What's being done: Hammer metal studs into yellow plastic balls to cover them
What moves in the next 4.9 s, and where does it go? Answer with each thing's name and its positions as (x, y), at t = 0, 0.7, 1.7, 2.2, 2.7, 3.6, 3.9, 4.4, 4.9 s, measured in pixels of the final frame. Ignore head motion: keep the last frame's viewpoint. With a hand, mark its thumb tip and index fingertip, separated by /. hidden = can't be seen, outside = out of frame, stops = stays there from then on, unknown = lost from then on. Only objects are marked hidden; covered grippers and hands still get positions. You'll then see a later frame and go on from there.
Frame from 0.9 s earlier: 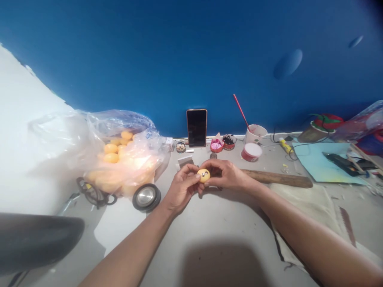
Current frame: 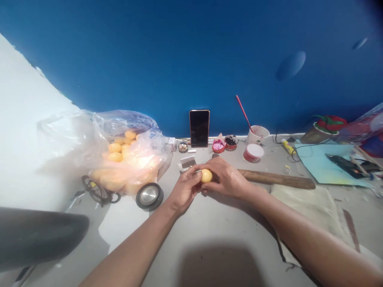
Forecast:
yellow plastic ball with studs: (206, 175) (201, 172) (209, 187) (209, 192) (211, 191) (206, 180) (200, 173) (201, 174) (204, 177)
small metal stud: hidden hidden hidden hidden hidden hidden (189, 152) (215, 164) (209, 174)
left hand: (205, 173)/(208, 169) (209, 177)/(201, 168) (213, 195)/(212, 187) (213, 198)/(217, 191) (212, 199)/(215, 195) (211, 186)/(211, 177) (204, 174)/(203, 167) (209, 180)/(203, 168) (212, 182)/(206, 169)
right hand: (202, 186)/(198, 171) (210, 175)/(201, 168) (211, 167)/(208, 171) (189, 168)/(189, 170) (191, 165)/(189, 166) (192, 161)/(191, 162) (193, 151)/(193, 155) (215, 165)/(217, 169) (212, 172)/(212, 175)

